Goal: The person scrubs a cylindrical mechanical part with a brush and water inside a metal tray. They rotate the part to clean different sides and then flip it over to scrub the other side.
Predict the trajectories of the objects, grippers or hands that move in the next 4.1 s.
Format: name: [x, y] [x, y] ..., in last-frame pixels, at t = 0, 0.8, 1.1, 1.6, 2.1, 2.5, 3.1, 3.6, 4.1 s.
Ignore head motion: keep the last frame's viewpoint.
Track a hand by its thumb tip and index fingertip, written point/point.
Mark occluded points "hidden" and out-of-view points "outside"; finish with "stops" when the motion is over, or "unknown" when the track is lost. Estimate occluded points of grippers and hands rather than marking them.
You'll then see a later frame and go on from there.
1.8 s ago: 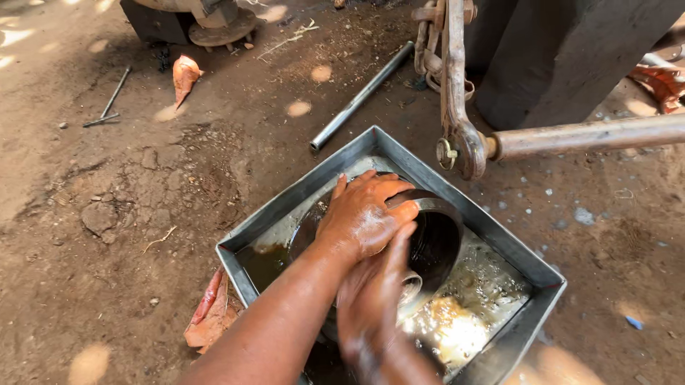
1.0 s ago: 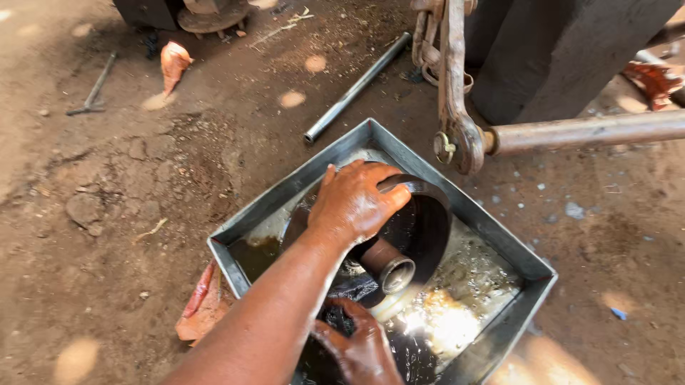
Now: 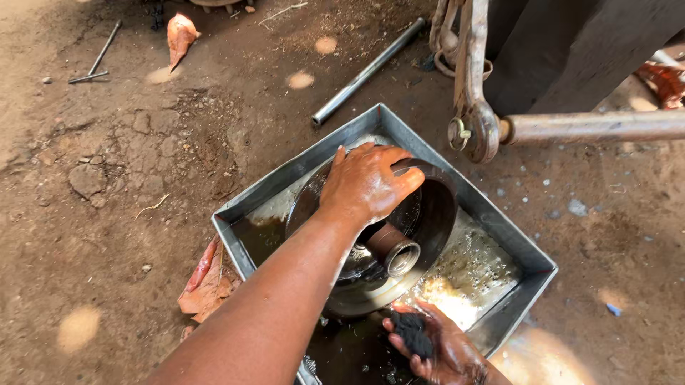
dark metal drum with central shaft: [379, 234] [382, 240] [383, 240] [382, 238] [382, 243] [381, 240] [385, 239] stops
small dark scrubbing pad: [412, 333] [465, 302] [453, 316] [457, 319] [462, 302] [468, 297] [424, 220] [426, 270] [428, 285]
left hand: [419, 176]/[404, 154] [425, 182]/[408, 161] [423, 182]/[407, 161] [424, 180]/[407, 159] [428, 184]/[409, 162] [427, 183]/[409, 161] [428, 183]/[411, 161] [430, 187]/[415, 164] [432, 186]/[419, 162]
right hand: [421, 305]/[399, 310] [460, 276]/[451, 279] [449, 287]/[442, 282] [475, 266]/[454, 290] [479, 255]/[470, 283] [495, 244]/[484, 274] [425, 234]/[425, 219] [419, 232]/[403, 243] [448, 260]/[443, 259]

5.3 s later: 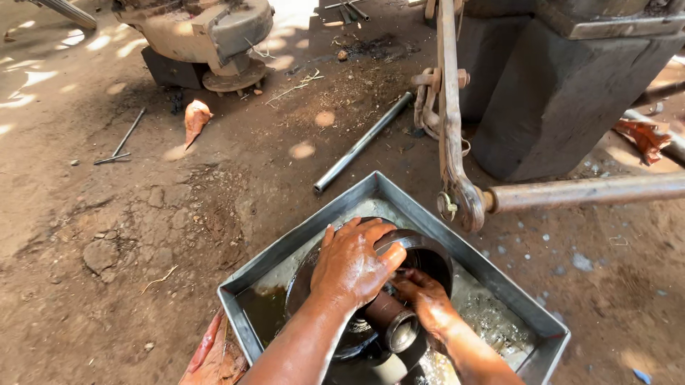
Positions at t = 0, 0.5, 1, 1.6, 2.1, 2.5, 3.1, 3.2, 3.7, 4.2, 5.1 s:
dark metal drum with central shaft: [378, 303] [382, 306] [379, 308] [382, 311] [403, 333] [431, 345] [400, 322] [380, 318] [375, 304] [379, 309] [380, 312]
left hand: [404, 249]/[392, 228] [407, 251]/[393, 228] [402, 259]/[390, 234] [415, 256]/[401, 232] [498, 320]/[482, 278] [533, 331]/[516, 289] [470, 300]/[455, 255] [433, 290]/[424, 247] [389, 256]/[386, 220] [400, 270]/[406, 236] [412, 274]/[413, 240]
right hand: [399, 280]/[398, 279] [358, 325]/[348, 321] [334, 341]/[343, 319] [342, 375]/[331, 353] outside/[355, 373] outside outside/[341, 383] outside/[326, 374] outside/[381, 358] outside/[332, 342] outside/[309, 366]

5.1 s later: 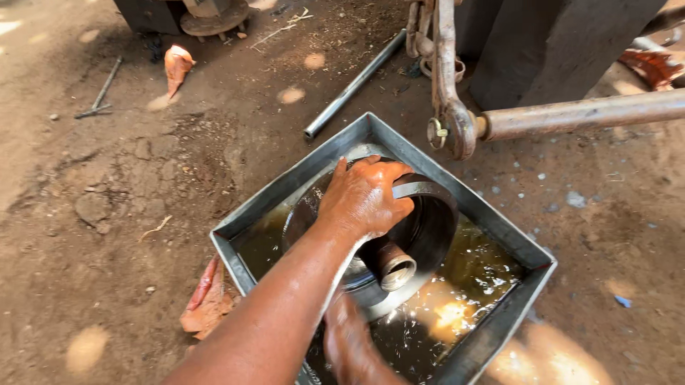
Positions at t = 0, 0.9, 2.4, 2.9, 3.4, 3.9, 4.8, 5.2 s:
small dark scrubbing pad: hidden hidden [402, 301] [379, 242] [424, 220] [428, 245] [440, 241] [459, 305]
left hand: [406, 203]/[408, 171] [407, 195]/[409, 165] [396, 171]/[389, 165] [394, 170]/[388, 165] [395, 169]/[386, 164] [415, 177]/[407, 170] stops
right hand: [319, 325]/[309, 298] [403, 325]/[401, 274] [423, 275]/[423, 263] [381, 250]/[388, 234] [445, 193]/[419, 199] [430, 231]/[424, 230] [430, 234]/[438, 214] [464, 249]/[459, 279]

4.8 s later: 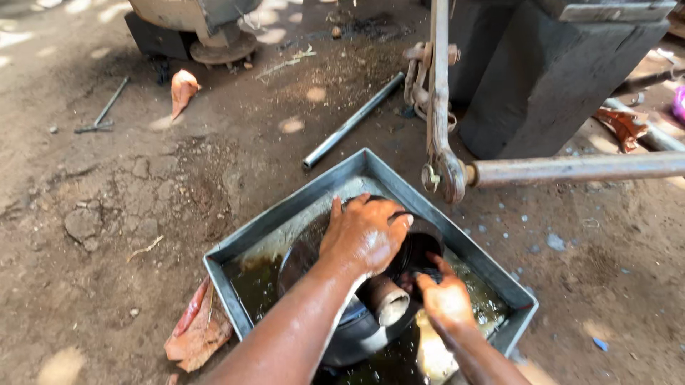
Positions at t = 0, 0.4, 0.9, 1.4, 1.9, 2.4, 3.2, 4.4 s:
small dark scrubbing pad: [426, 278] [443, 344] [449, 336] [458, 330] hidden hidden hidden hidden
right hand: [417, 271]/[425, 252] [449, 288]/[443, 317] [462, 281]/[455, 313] [471, 278]/[466, 310] [438, 294]/[420, 299] [392, 330]/[382, 309] [398, 304]/[411, 275] [463, 206]/[379, 199]

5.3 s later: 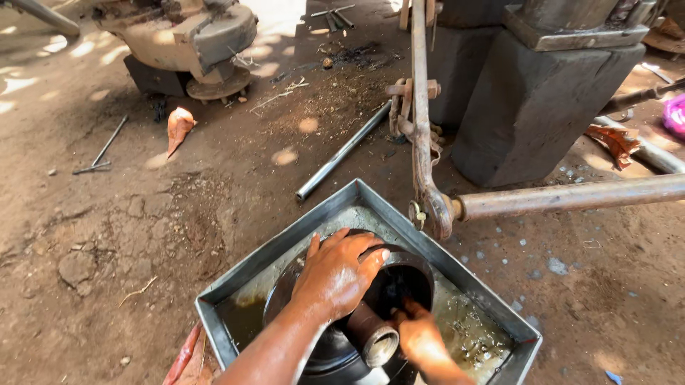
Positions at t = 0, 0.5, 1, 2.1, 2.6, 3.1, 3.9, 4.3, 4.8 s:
dark metal drum with central shaft: [355, 312] [350, 318] [352, 322] [351, 318] [350, 319] [355, 326] [350, 329] [348, 315] [351, 330]
small dark scrubbing pad: [396, 293] [388, 291] [364, 377] hidden hidden hidden hidden hidden [407, 331]
right hand: [400, 310]/[400, 298] [379, 324]/[382, 314] [368, 359]/[371, 349] [375, 274]/[372, 279] [376, 283]/[377, 284] [388, 329]/[394, 313] [349, 377]/[358, 358] [311, 333]/[295, 333] [410, 343]/[415, 337]

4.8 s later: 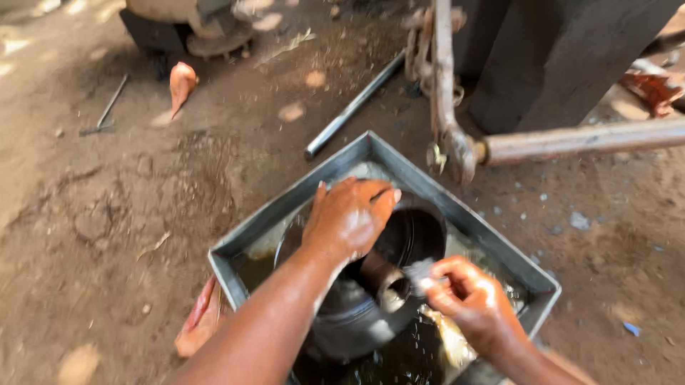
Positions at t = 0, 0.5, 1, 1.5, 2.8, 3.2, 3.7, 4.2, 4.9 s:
small dark scrubbing pad: [422, 274] [371, 296] [424, 273] [435, 232] hidden hidden hidden hidden hidden
left hand: [392, 190]/[385, 184] [386, 187]/[377, 182] [402, 190]/[391, 182] [402, 190]/[393, 186] [399, 189]/[388, 182] [400, 186]/[392, 181] [403, 193]/[392, 184] [411, 195]/[399, 186] [400, 188]/[393, 185]
right hand: [424, 285]/[429, 279] [368, 307]/[372, 289] [433, 269]/[423, 259] [445, 216]/[427, 215] [358, 241]/[341, 233] [402, 258]/[399, 250] [335, 315]/[343, 294] [331, 326]/[354, 292] [308, 350]/[329, 303]

